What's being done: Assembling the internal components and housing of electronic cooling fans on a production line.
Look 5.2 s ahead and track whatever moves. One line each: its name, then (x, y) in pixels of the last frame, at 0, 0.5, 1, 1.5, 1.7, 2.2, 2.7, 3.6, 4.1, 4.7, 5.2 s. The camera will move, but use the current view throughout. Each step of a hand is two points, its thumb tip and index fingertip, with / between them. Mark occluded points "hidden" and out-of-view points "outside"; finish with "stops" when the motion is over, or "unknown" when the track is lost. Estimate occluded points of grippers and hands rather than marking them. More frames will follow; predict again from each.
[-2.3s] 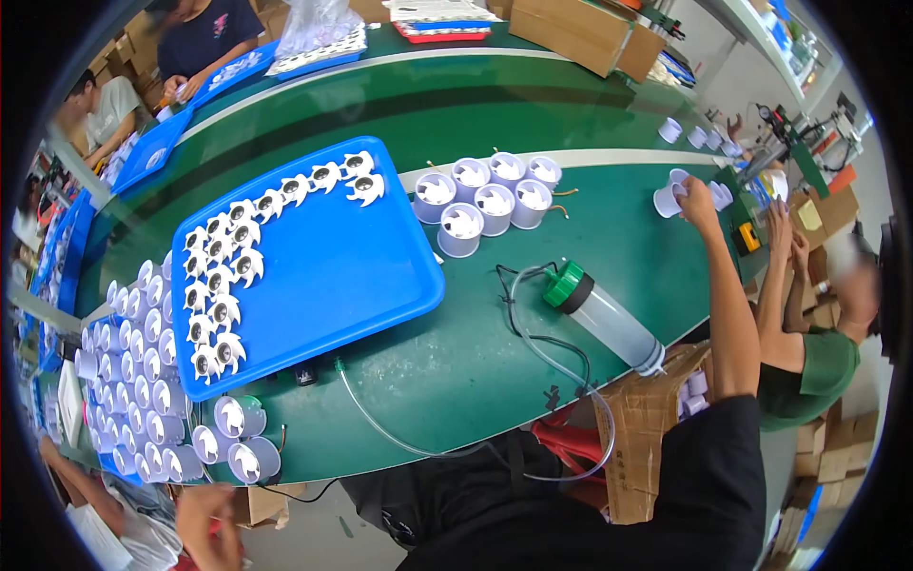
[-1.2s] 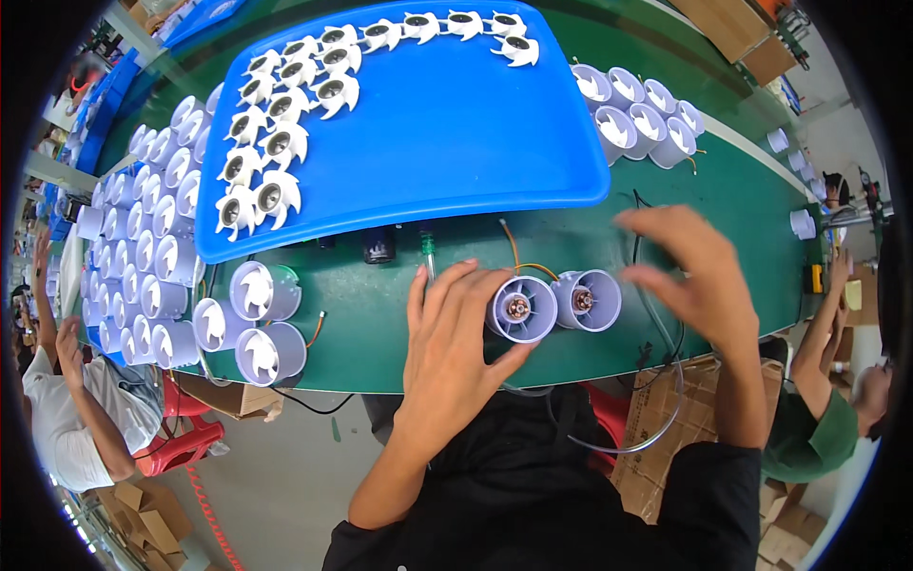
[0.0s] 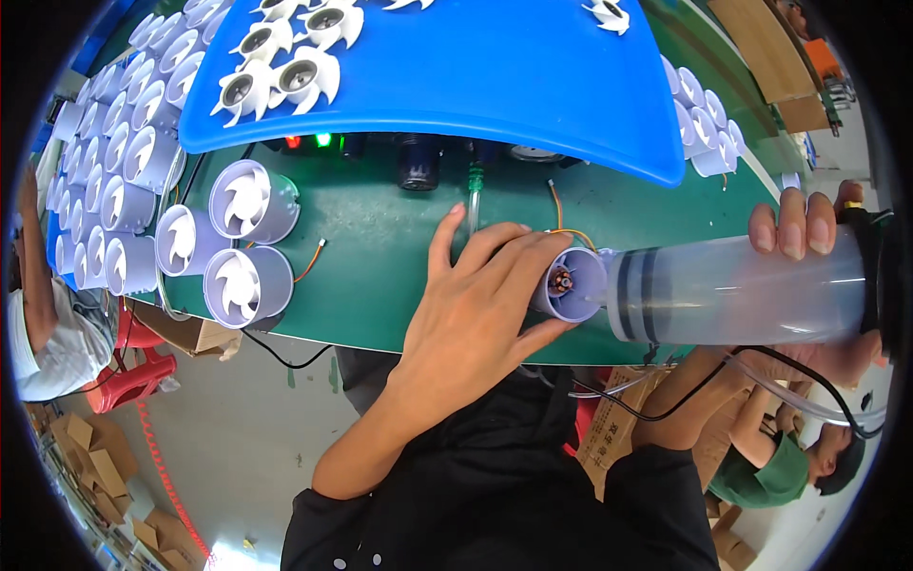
large dispenser syringe with green cap: (749, 290) (738, 279) (736, 278) (736, 276) (737, 275) (783, 314) (770, 308) (760, 302) stops
right hand: (866, 391)/(838, 231) (843, 368)/(825, 177) (865, 377)/(797, 178) (865, 371)/(800, 200) (866, 364)/(798, 194) (854, 394)/(857, 259) (852, 399)/(853, 247) (846, 388)/(841, 237) (850, 374)/(839, 242) (847, 387)/(840, 231) (843, 357)/(829, 241)

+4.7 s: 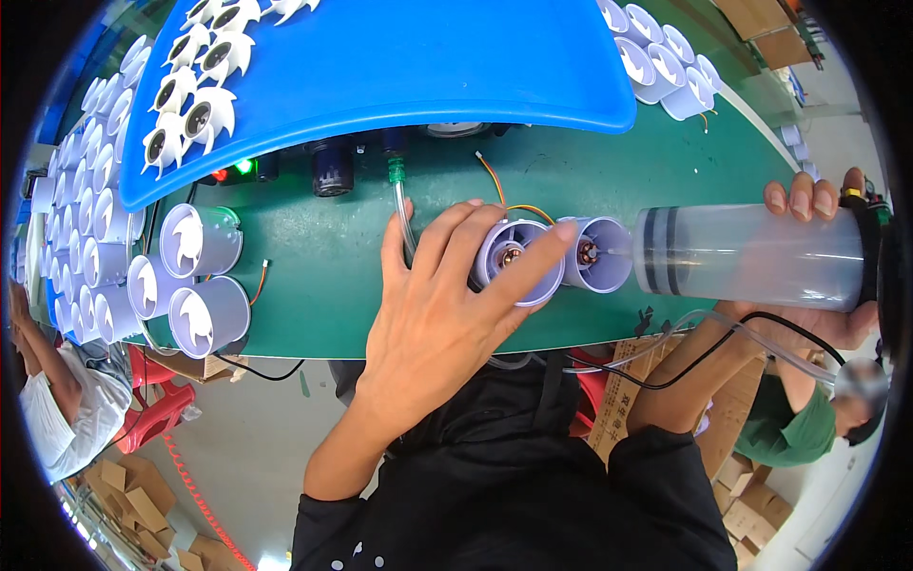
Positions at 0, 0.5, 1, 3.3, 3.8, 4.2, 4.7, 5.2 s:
lavender fan housing with motor: hidden hidden (857, 246) (664, 213) (644, 210) stops
large dispenser syringe with green cap: (756, 254) (761, 255) (729, 281) (781, 230) (767, 216) stops
left hand: (522, 300)/(568, 231) (521, 301)/(545, 214) (567, 335)/(556, 207) (664, 279)/(661, 172) (641, 245)/(629, 176) stops
right hand: (869, 354)/(843, 161) (862, 315)/(831, 176) (847, 265)/(771, 150) (859, 283)/(843, 179) (855, 266)/(831, 168) (860, 273)/(836, 168) stops

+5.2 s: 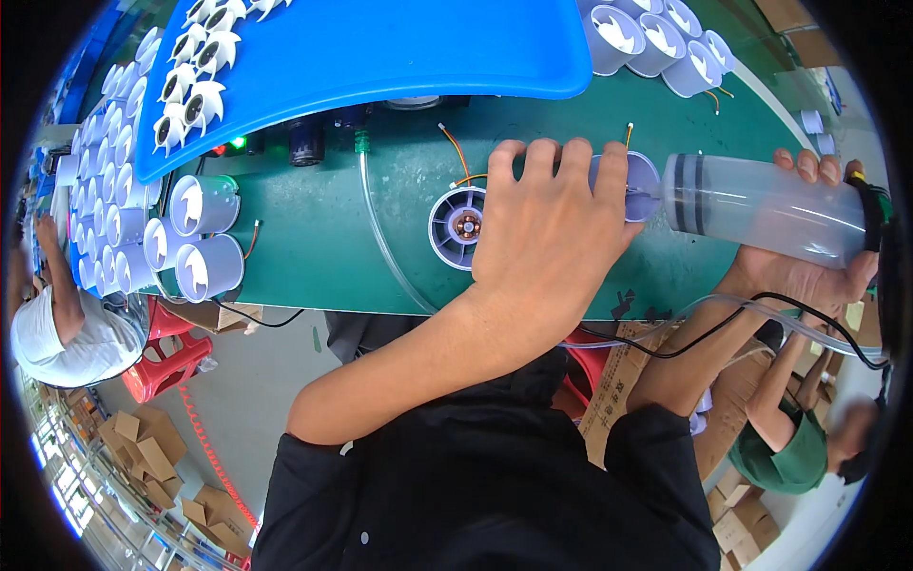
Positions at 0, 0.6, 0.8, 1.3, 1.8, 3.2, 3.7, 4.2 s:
lavender fan housing with motor: (461, 227) (461, 227) (461, 227) (461, 227) (477, 226) (386, 247) (340, 250) (358, 300)
large dispenser syringe with green cap: (772, 207) (792, 220) (810, 243) (809, 272) (739, 240) hidden hidden (727, 233)
white fan impeller: outside outside outside outside hidden outside (212, 110) (319, 343)
left hand: (623, 222)/(609, 150) (623, 222)/(608, 148) (631, 241)/(632, 146) (498, 278)/(436, 175) (494, 257)/(460, 179) (447, 266)/(385, 192) (408, 262)/(328, 194) (416, 302)/(344, 234)
right hand: (870, 298)/(852, 164) (872, 300)/(851, 193) (872, 307)/(856, 223) (866, 337)/(857, 237) (846, 342)/(833, 171) (333, 9)/(307, 2) (329, 72)/(342, 56) (380, 268)/(399, 258)

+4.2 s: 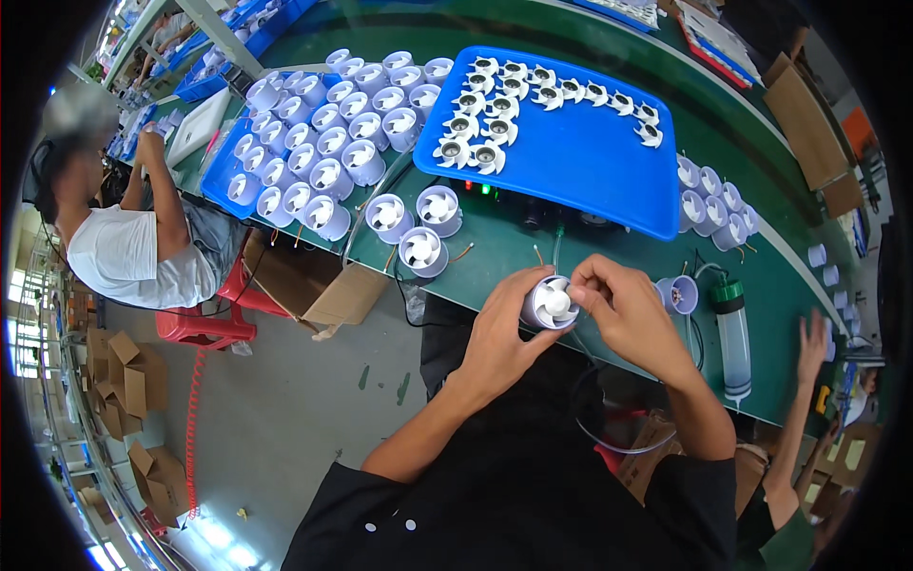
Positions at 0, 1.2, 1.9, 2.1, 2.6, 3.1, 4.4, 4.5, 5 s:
lavender fan housing with motor: (549, 304) (567, 306) (568, 291) (567, 291) (334, 169) hidden hidden hidden hidden
lavender fan housing with motor: (660, 295) (660, 295) (660, 295) (660, 295) (660, 295) (660, 295) (605, 298) stops
white fan impeller: (553, 304) (584, 291) (572, 276) (568, 276) (324, 161) hidden hidden hidden hidden
white fan impeller: (549, 96) (549, 96) (549, 96) (549, 96) (549, 96) (549, 96) (550, 98) (553, 97) (621, 244)
left hand: (560, 327)/(547, 270) (573, 326)/(574, 270) (569, 317)/(572, 256) (566, 317)/(570, 259) (360, 178)/(307, 145) (220, 171)/(202, 161) (600, 322)/(601, 268) stops
right hand: (573, 289)/(580, 289) (580, 307)/(586, 293) (595, 285)/(607, 299) (593, 285)/(618, 317) (694, 290)/(684, 324) (694, 314)/(676, 347) (565, 127)/(563, 122) (567, 125)/(566, 121) (644, 256)/(642, 254)

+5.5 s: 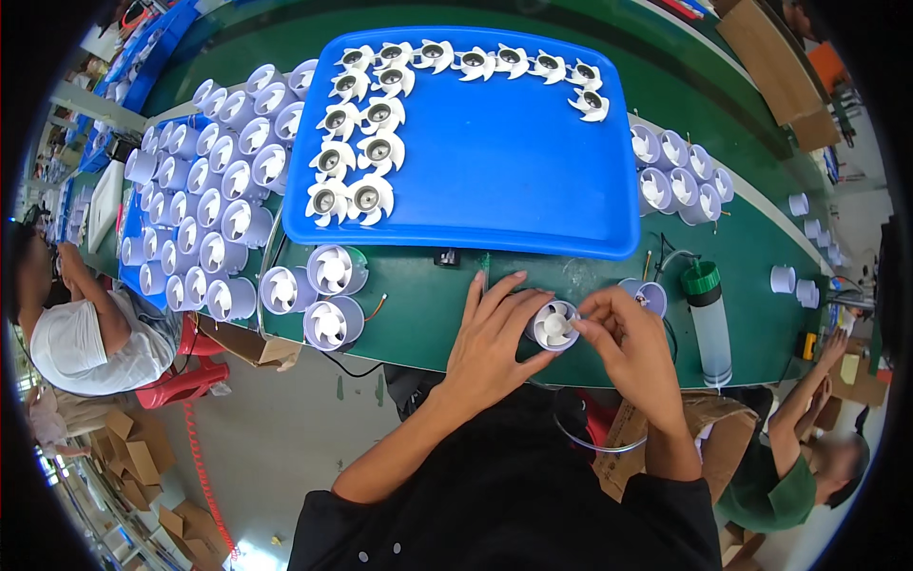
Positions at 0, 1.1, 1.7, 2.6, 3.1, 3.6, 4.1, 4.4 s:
lavender fan housing with motor: (553, 325) (549, 320) (126, 243) (118, 209) hidden hidden hidden hidden
lavender fan housing with motor: (646, 298) (646, 298) (646, 298) (646, 298) (646, 298) (618, 313) (553, 308) (558, 310)
white fan impeller: (555, 325) (546, 323) (122, 241) hidden hidden hidden hidden hidden
left hand: (550, 349)/(546, 295) (547, 345)/(550, 301) (134, 235)/(113, 238) (149, 203)/(144, 189) (587, 345)/(576, 272) (614, 340)/(625, 284) (563, 330)/(542, 272) (567, 333)/(548, 278)
right hand: (581, 324)/(585, 316) (596, 315)/(610, 346) (570, 316)/(571, 340) (557, 325)/(561, 337) (607, 385)/(593, 397) (683, 352)/(654, 357) (509, 91)/(491, 75) (506, 89)/(499, 82)

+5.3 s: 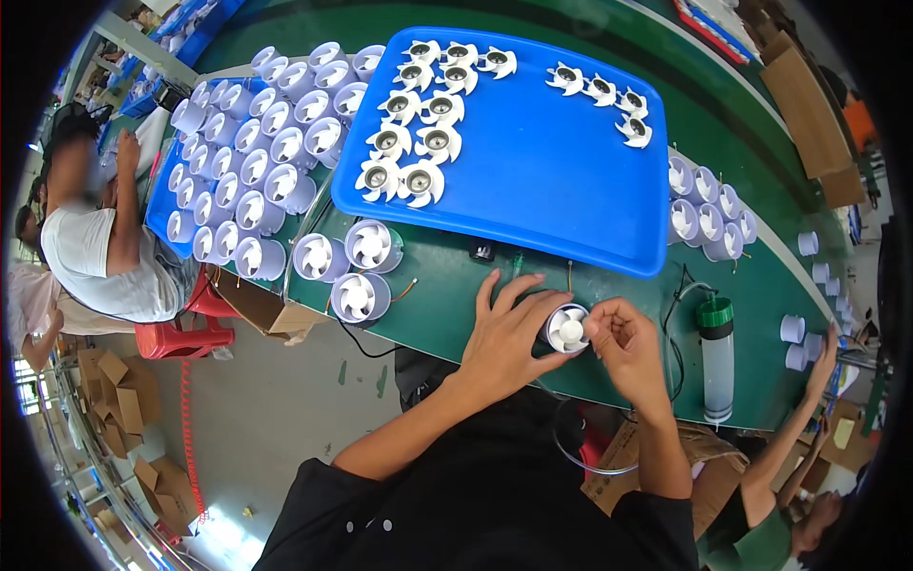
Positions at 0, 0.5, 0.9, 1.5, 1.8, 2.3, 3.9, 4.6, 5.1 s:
lavender fan housing with motor: (566, 330) (567, 335) (575, 334) (492, 317) (158, 194) hidden hidden hidden hidden
white fan impeller: (568, 330) (566, 336) (576, 333) (487, 321) (158, 189) hidden hidden hidden hidden
lavender fan housing with motor: hidden hidden hidden hidden hidden hidden hidden (599, 320) (572, 322)
left hand: (565, 350)/(566, 298) (566, 354)/(568, 299) (568, 355)/(574, 302) (511, 349)/(485, 290) (169, 183)/(147, 185) (142, 182)/(135, 174) (578, 351)/(586, 340) (593, 348)/(589, 291) (584, 347)/(575, 300)
right hand: (582, 324)/(585, 321) (571, 337)/(581, 342) (597, 326)/(612, 351) (625, 298)/(628, 323) (623, 295)/(627, 319) (611, 303)/(615, 322) unknown

